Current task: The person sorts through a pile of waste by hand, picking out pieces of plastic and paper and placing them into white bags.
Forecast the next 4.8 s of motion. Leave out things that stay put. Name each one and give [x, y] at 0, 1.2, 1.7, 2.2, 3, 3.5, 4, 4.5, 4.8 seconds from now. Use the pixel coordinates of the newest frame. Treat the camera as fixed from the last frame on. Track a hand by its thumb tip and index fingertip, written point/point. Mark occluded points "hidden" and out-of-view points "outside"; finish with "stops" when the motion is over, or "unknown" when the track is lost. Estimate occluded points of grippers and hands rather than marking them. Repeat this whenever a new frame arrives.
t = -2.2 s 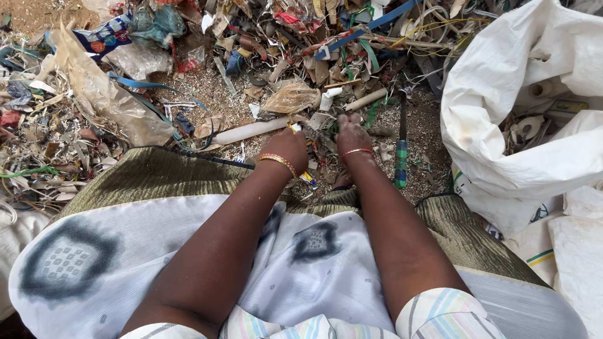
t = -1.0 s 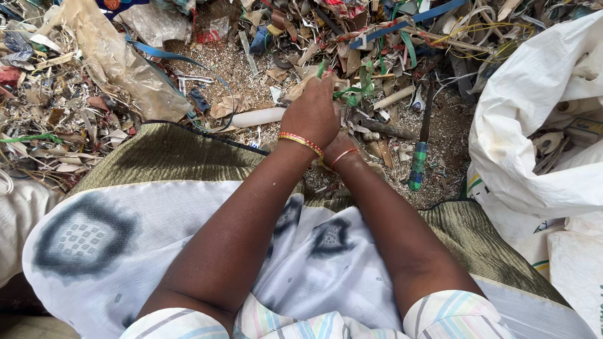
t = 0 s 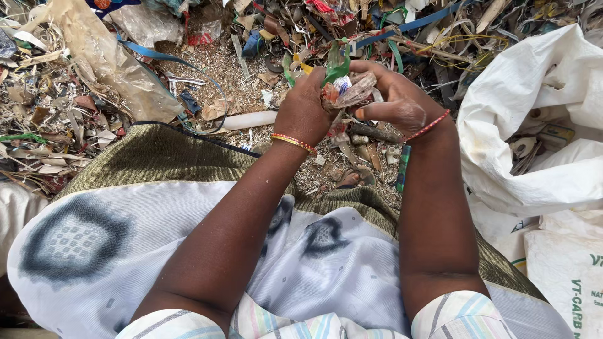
left hand: [341, 100]/[325, 79] [328, 93]/[319, 69] [329, 101]/[323, 75] [328, 100]/[325, 75] [324, 100]/[321, 76] [321, 99]/[319, 75] [326, 100]/[321, 77] [323, 102]/[321, 77] [320, 102]/[316, 79]
right hand: [363, 115]/[344, 72] [404, 89]/[397, 70] [396, 102]/[394, 95] [347, 140]/[348, 134] [386, 127]/[393, 115] [420, 108]/[423, 103] [413, 108]/[405, 107] [369, 97]/[371, 91] [342, 108]/[350, 95]

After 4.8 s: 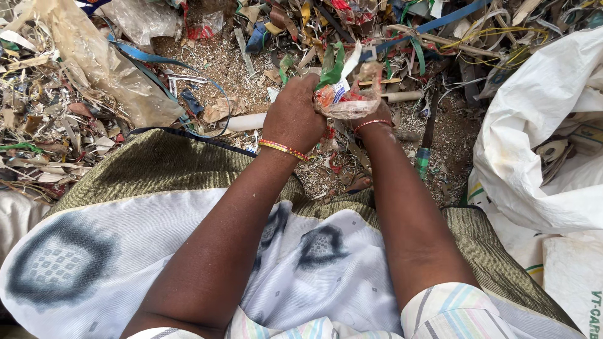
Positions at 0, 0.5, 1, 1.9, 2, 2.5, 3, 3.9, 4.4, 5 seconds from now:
bunch of crumpled plastic wrappers with green strip: [346, 87] [340, 69] [388, 79] [336, 84] [327, 78] outside outside stops
left hand: [322, 109]/[318, 84] [339, 99]/[327, 76] [390, 137]/[388, 100] [363, 119]/[359, 108] [356, 107]/[347, 98] [109, 7]/outside [45, 76]/outside [354, 147]/[347, 118] [352, 145]/[343, 119] [349, 143]/[342, 118]
right hand: [345, 105]/[353, 91] [433, 95]/[433, 74] [436, 98]/[423, 93] [334, 141]/[369, 88] [329, 134]/[356, 76] [353, 121]/[378, 68] [374, 106]/[384, 73] [372, 130]/[370, 126] [385, 116]/[389, 113] [366, 133]/[361, 120]

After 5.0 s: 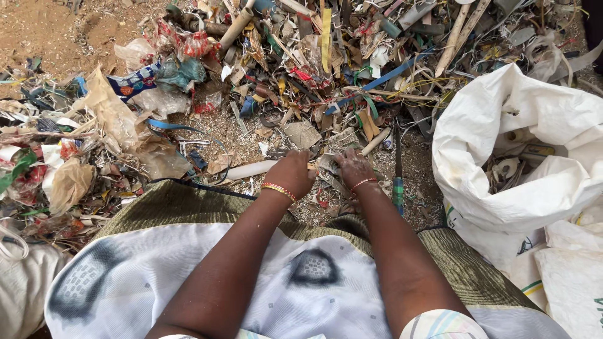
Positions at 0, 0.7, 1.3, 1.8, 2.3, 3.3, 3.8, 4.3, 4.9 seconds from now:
short beige plastic pipe: [375, 141] [375, 141] [375, 141] [375, 141] [375, 141] [375, 141] [322, 166] [314, 153] [314, 150]
dark grey pipe piece: hidden [351, 159] [370, 125] [376, 154] [424, 153] [516, 152] stops
curved white plastic piece: hidden [328, 145] [323, 138] [321, 143] [390, 136] hidden hidden hidden hidden
left hand: [317, 173]/[309, 155] [320, 153]/[319, 146] [311, 147]/[312, 136] [309, 147]/[307, 139] [341, 169]/[341, 145] [332, 174]/[332, 157] [327, 174]/[324, 151] [322, 161]/[314, 148] [321, 161]/[313, 149]
right hand: [341, 170]/[335, 159] [347, 167]/[343, 153] [370, 157]/[384, 155] [362, 163]/[372, 153] [397, 145]/[398, 129] [363, 174]/[361, 151] [355, 150]/[362, 139] [334, 147]/[336, 135] [368, 155]/[365, 153]

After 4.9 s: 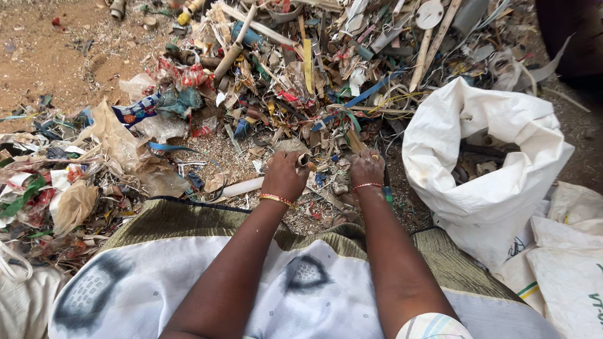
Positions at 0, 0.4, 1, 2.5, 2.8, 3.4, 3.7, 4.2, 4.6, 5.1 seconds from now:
short beige plastic pipe: [303, 160] [295, 162] [297, 153] [299, 156] [300, 157] [306, 158] [306, 158] [306, 156] [310, 148] [303, 162]
flat rough grey scrap: hidden [367, 139] [345, 147] [347, 145] [346, 147] [338, 157] [342, 152] [339, 154] [345, 133] [315, 143]
left hand: [308, 168]/[301, 157] [310, 167]/[302, 164] [310, 161]/[305, 151] [302, 159]/[296, 156] [301, 156]/[296, 152] [307, 159]/[304, 151] [308, 158]/[304, 151] [309, 159]/[306, 152] [294, 145]/[298, 146] [289, 145]/[295, 148]
right hand: [355, 162]/[353, 161] [395, 138]/[402, 132] [361, 160]/[368, 152] [355, 157]/[361, 148] [360, 152]/[365, 141] [357, 156]/[360, 148] [359, 154]/[364, 145] [356, 156]/[361, 147] [367, 144]/[372, 141] [334, 157]/[340, 143]

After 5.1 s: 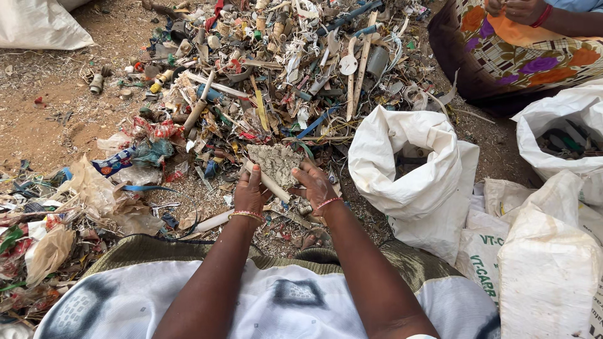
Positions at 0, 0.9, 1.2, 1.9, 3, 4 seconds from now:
short beige plastic pipe: [269, 182] [340, 154] [405, 162] hidden hidden hidden
flat rough grey scrap: [276, 163] [353, 151] [372, 157] [406, 169] hidden hidden
left hand: [254, 167]/[260, 171] [283, 192]/[281, 178] [282, 181]/[283, 182] [293, 188]/[293, 185] [289, 193]/[283, 180] [277, 179]/[278, 189]
right hand: [293, 172]/[299, 163] [351, 158]/[342, 158] [374, 161]/[370, 167] [347, 206]/[343, 204] [287, 190]/[285, 184] [286, 177]/[287, 174]

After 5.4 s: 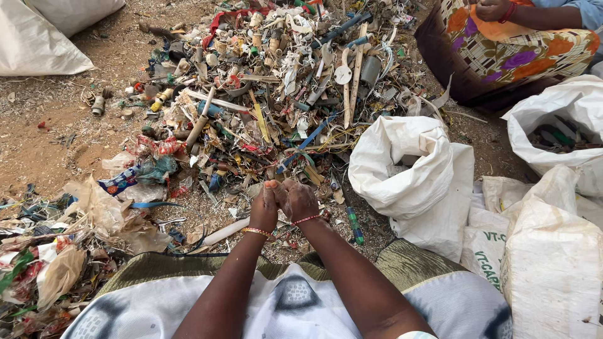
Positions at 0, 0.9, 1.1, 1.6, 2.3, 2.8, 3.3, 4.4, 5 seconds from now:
small cream pipe fitting: hidden hidden hidden hidden [291, 180] [284, 183] [277, 183] stops
left hand: [269, 186]/[279, 192] [273, 183]/[277, 193] [272, 183]/[274, 191] [270, 183]/[276, 199] [295, 194]/[287, 177] [284, 188]/[283, 174] [277, 184]/[283, 173] [267, 185]/[276, 195] [268, 186]/[274, 181]
right hand: [272, 183]/[285, 193] [273, 178]/[283, 193] [273, 179]/[281, 195] [275, 181]/[283, 194] [296, 166]/[301, 178] [290, 164]/[287, 183] [279, 176]/[278, 197] [278, 187]/[273, 181] [282, 175]/[284, 185]

